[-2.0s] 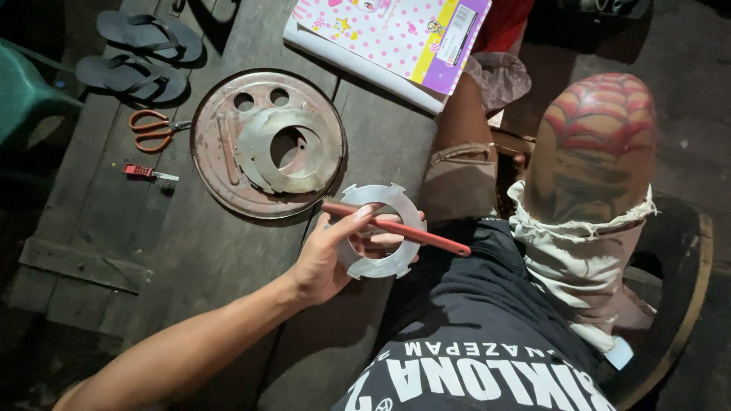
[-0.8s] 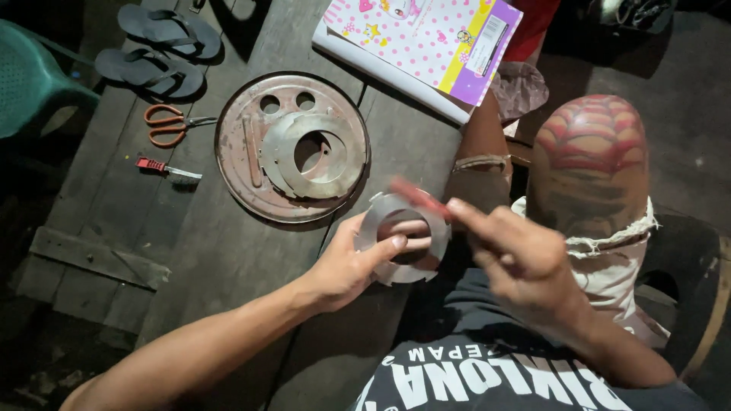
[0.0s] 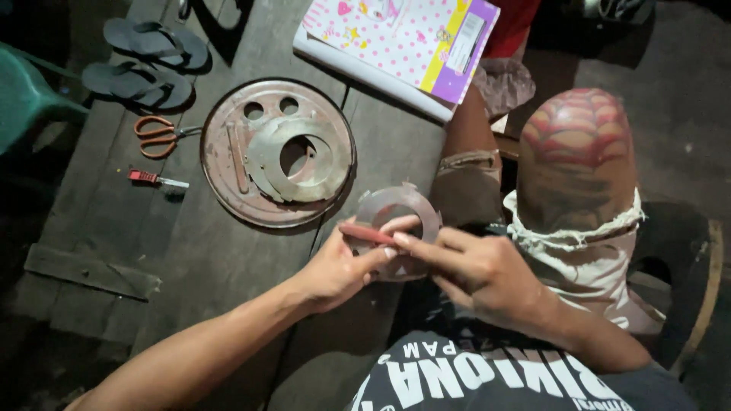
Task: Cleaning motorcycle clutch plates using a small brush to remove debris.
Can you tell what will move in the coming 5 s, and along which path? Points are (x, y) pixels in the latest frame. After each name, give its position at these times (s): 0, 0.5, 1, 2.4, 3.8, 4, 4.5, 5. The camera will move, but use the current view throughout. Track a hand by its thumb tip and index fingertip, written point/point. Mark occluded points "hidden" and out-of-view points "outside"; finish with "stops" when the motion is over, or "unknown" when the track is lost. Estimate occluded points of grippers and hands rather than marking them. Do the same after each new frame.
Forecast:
silver ring-shaped clutch plate: (395, 233) (394, 231) (386, 221) (390, 244) (384, 244) (386, 243) (382, 238) (383, 235)
small red-handled brush: (400, 242) (416, 227) (459, 228) (468, 236) (465, 257) (462, 259) (461, 244) (467, 238)
left hand: (392, 255)/(404, 236) (389, 255)/(403, 225) (380, 244)/(393, 200) (358, 211)/(368, 253) (347, 209)/(358, 250) (349, 210)/(361, 251) (345, 206)/(356, 245) (342, 204)/(358, 243)
right hand: (440, 279)/(396, 240) (454, 268)/(410, 224) (491, 263)/(458, 223) (500, 268)/(472, 229) (505, 291)/(466, 253) (500, 292)/(462, 255) (493, 278)/(461, 241) (495, 268)/(467, 234)

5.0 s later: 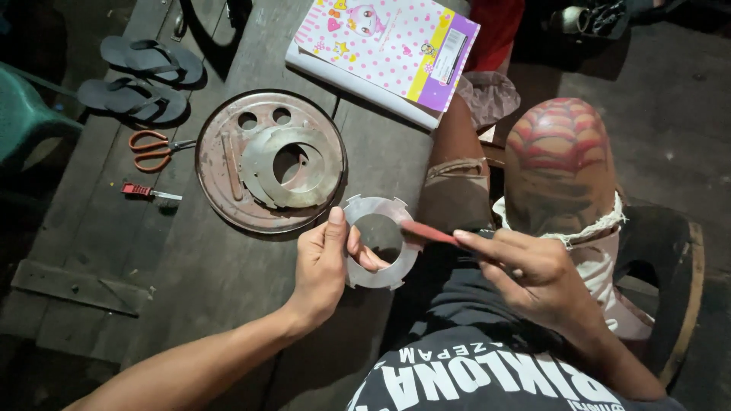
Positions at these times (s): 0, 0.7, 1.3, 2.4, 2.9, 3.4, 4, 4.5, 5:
silver ring-shaped clutch plate: (377, 242) (376, 242) (410, 267) (675, 249) (585, 245) (582, 259) (603, 267) (608, 263) (606, 271)
small red-handled brush: (459, 241) (446, 270) (463, 262) outside (631, 308) (646, 319) (643, 346) (639, 346) (638, 352)
left hand: (336, 214)/(353, 251) (334, 215)/(350, 253) (389, 230)/(407, 280) (573, 189)/(636, 187) (535, 194)/(621, 184) (530, 209)/(608, 197) (559, 218)/(624, 205) (561, 214)/(632, 199) (560, 224)/(643, 206)
right hand: (488, 269)/(459, 237) (486, 296)/(446, 265) (445, 270)/(460, 289) outside/(723, 279) (631, 328)/(628, 307) (654, 354)/(645, 313) (664, 375)/(640, 337) (655, 388)/(636, 342) (650, 390)/(632, 353)

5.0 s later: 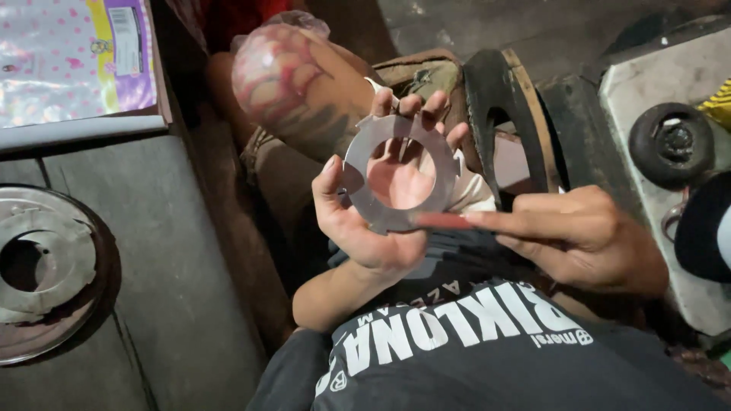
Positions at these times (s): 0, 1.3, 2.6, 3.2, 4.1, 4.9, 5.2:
silver ring-shaped clutch plate: (401, 174) (413, 185) (407, 182) (404, 184) stops
small red-handled brush: (482, 221) (492, 229) (500, 225) (501, 206) (494, 184) stops
left hand: (335, 157)/(386, 93) (345, 178)/(411, 108) (342, 168)/(401, 108) (340, 171)/(397, 107) (331, 175)/(388, 107) (334, 172)/(393, 113) (335, 173)/(390, 113)
right hand: (509, 247)/(475, 227) (523, 255)/(493, 230) (530, 245)/(495, 224) (527, 226)/(500, 203) (515, 204)/(491, 180) (511, 220)/(492, 195) (516, 208)/(491, 185)

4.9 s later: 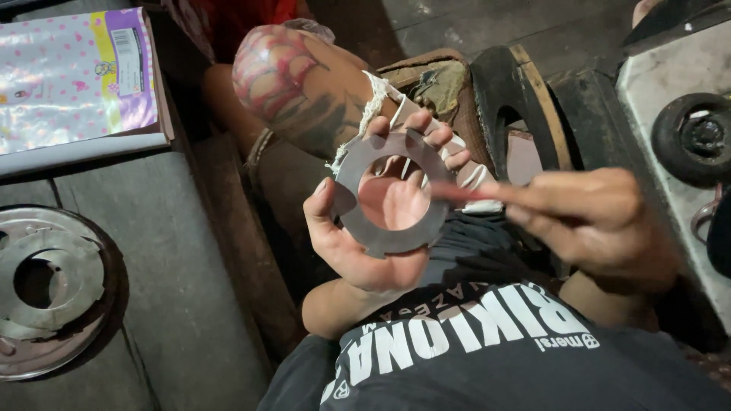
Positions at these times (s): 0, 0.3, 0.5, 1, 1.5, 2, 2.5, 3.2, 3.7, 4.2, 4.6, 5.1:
silver ring-shaped clutch plate: (393, 193) (394, 192) (397, 191) (395, 191) (394, 191) (393, 190) (392, 193) (397, 190) (421, 188) (401, 188) (380, 185) (382, 185)
small red-handled brush: (493, 195) (496, 191) (496, 211) (480, 239) (488, 220) (448, 244) (439, 237) (431, 219) (435, 193) (446, 237) (456, 216) (468, 199)
left hand: (328, 182)/(383, 121) (329, 182)/(381, 121) (332, 182)/(383, 122) (329, 180)/(380, 121) (330, 180)/(382, 121) (333, 183)/(380, 114) (336, 175)/(382, 128) (341, 168)/(390, 123) (374, 157)/(442, 108) (350, 162)/(402, 110) (323, 171)/(363, 115) (323, 179)/(360, 117)
right hand: (512, 224)/(491, 199) (517, 211)/(490, 188) (518, 236)/(494, 223) (515, 253)/(475, 237) (514, 248)/(480, 225) (472, 262)/(446, 244) (465, 261)/(432, 240) (454, 237)/(428, 220) (448, 217)/(431, 194) (472, 257)/(440, 237) (482, 240)/(450, 221) (483, 224)/(457, 202)

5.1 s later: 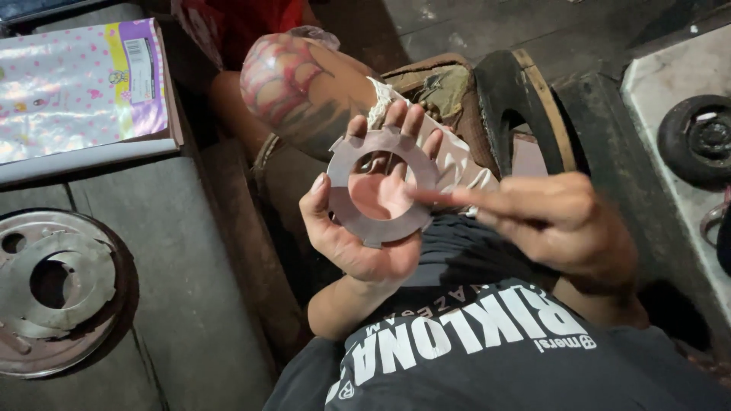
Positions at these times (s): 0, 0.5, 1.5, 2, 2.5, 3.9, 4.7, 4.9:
silver ring-shaped clutch plate: (382, 186) (379, 187) (375, 192) (386, 188) (388, 185) (384, 185) (397, 187) (404, 187)
small red-handled brush: (468, 200) (475, 185) (483, 174) (474, 183) (460, 164) (476, 185) (449, 246) (450, 221)
left hand: (323, 180)/(360, 119) (317, 180)/(360, 117) (315, 188)/(350, 126) (324, 181)/(386, 96) (328, 170)/(396, 96) (326, 172)/(392, 100) (339, 171)/(403, 101) (355, 174)/(414, 102)
right hand: (483, 225)/(457, 203) (492, 210)/(468, 192) (499, 200)/(476, 173) (491, 208)/(468, 182) (479, 189)/(455, 161) (503, 216)/(470, 183) (477, 262)/(443, 243) (471, 242)/(443, 222)

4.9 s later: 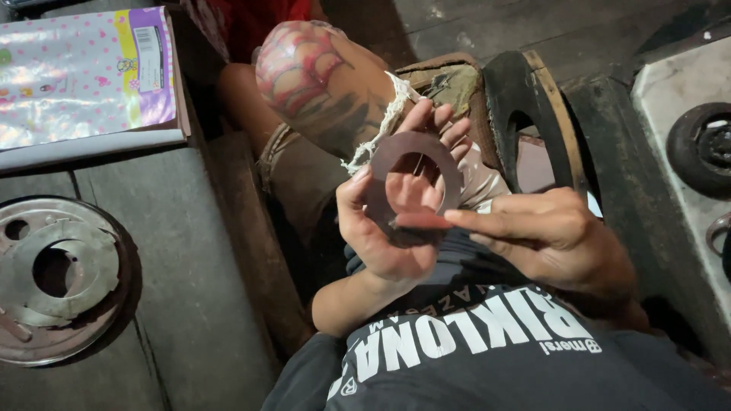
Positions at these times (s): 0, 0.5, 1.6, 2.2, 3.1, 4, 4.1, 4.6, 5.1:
silver ring-shaped clutch plate: (413, 187) (390, 187) (376, 178) (432, 184) (426, 180) (391, 182) (401, 183) (368, 174) (377, 177)
small red-handled brush: (459, 223) (483, 192) (462, 197) (446, 178) (447, 206) (466, 186) (473, 167) (461, 196) (469, 178)
left hand: (365, 173)/(426, 103) (335, 178)/(393, 101) (318, 175)/(366, 98) (368, 147)/(454, 104) (379, 149)/(450, 99) (334, 163)/(393, 95) (343, 160)/(408, 96) (310, 159)/(359, 91) (318, 158)/(369, 98)
right hand: (479, 245)/(452, 224) (502, 218)/(474, 192) (475, 221)/(448, 194) (457, 208)/(443, 180) (462, 230)/(441, 207) (486, 208)/(461, 184) (485, 189)/(469, 167) (474, 222)/(451, 194) (480, 201)/(460, 173)

